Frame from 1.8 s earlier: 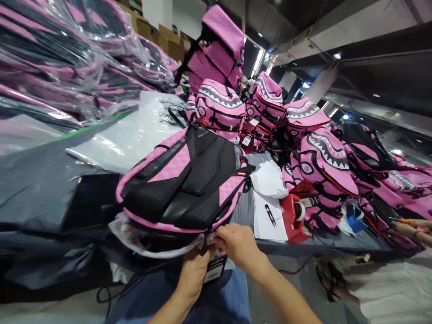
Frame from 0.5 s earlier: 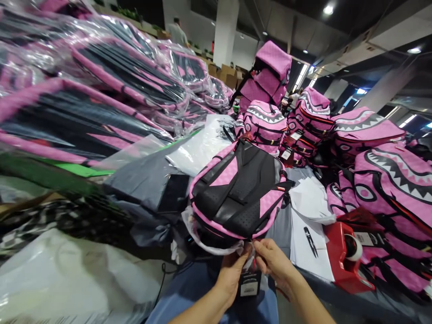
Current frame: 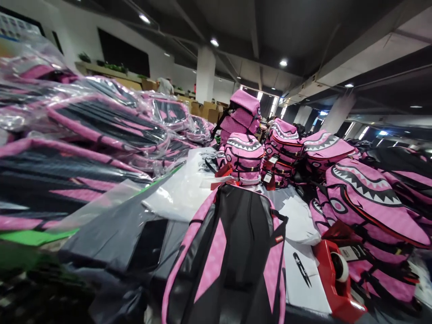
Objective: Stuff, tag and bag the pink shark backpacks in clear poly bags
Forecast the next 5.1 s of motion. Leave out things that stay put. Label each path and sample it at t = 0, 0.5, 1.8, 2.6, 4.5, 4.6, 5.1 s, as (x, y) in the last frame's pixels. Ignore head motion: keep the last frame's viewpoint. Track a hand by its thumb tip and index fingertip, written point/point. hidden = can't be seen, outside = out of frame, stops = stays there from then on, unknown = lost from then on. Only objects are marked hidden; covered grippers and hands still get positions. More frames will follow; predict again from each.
pink and black shark backpack: (226, 231) (235, 234) (228, 229) (237, 231) (228, 227) (228, 227) (230, 232)

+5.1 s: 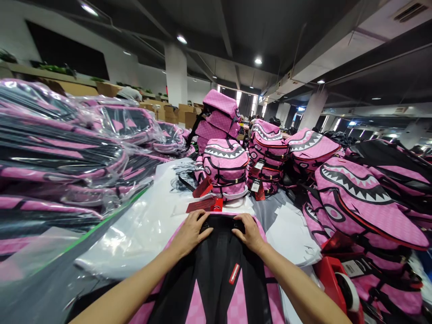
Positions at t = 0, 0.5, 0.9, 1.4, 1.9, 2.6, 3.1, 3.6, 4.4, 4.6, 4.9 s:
pink and black shark backpack: (215, 277) (213, 305) (213, 294) (212, 312) (216, 297) (218, 284) (219, 275) (218, 268) (220, 276) (225, 266) (225, 260)
left hand: (209, 227)/(211, 216) (205, 246)/(209, 239) (206, 237)/(208, 235) (212, 235)/(209, 238) (219, 227)/(215, 226) (235, 258)/(233, 235) (233, 261)/(234, 238) (236, 253)/(236, 231) (237, 250)/(235, 229) (241, 245)/(238, 225) (242, 250)/(238, 228)
right hand: (233, 231)/(233, 221) (237, 243)/(232, 233) (234, 238)/(233, 232) (234, 246)/(231, 238) (233, 231)/(235, 225) (249, 225)/(244, 213) (248, 229)/(244, 221) unknown

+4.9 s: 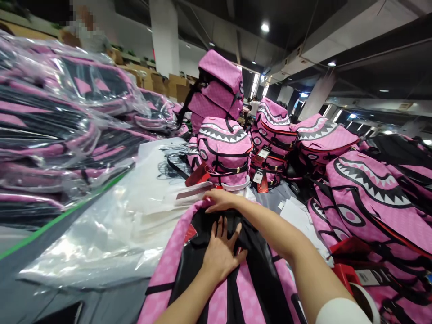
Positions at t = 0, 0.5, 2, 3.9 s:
pink and black shark backpack: (226, 263) (222, 270) (226, 290) (230, 250)
left hand: (245, 251)/(241, 225) (242, 248)/(239, 228) (245, 284)/(245, 250) (239, 260)/(243, 240)

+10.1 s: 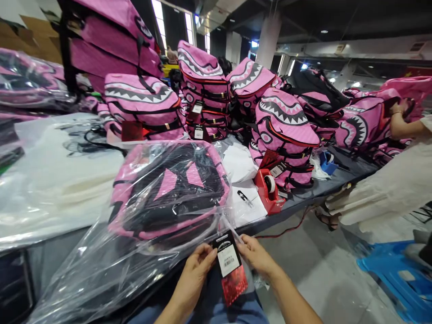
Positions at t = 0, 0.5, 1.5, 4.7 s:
clear poly bag: (162, 212) (162, 212) (162, 212) (174, 231)
black and red hang tags: (229, 264) (239, 260) (241, 237) hidden
left hand: (219, 247)/(215, 253) (229, 251)/(224, 255) (240, 259)/(242, 253) outside/(97, 318)
right hand: (235, 244)/(231, 246) (242, 239)/(232, 250) (248, 253)/(248, 247) (256, 228)/(261, 238)

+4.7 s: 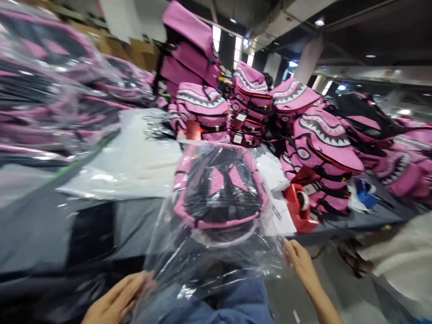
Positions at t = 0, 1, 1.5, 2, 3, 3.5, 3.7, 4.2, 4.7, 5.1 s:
clear poly bag: (217, 221) (213, 224) (214, 207) (217, 204) (223, 205) (219, 200) (218, 199) (218, 195) (217, 197) (217, 199)
piece of clear tape: hidden hidden hidden hidden hidden hidden hidden hidden (307, 232) (240, 226)
left hand: (142, 275)/(147, 276) (126, 253)/(123, 240) unknown
right hand: (285, 241)/(286, 253) (291, 240)/(288, 238) (297, 238)/(297, 247) (290, 220)/(284, 223) (295, 222)/(287, 225) (292, 217)/(290, 224) (307, 218)/(304, 226) (308, 208)/(308, 218) (307, 225)/(310, 240) (238, 236)/(249, 231)

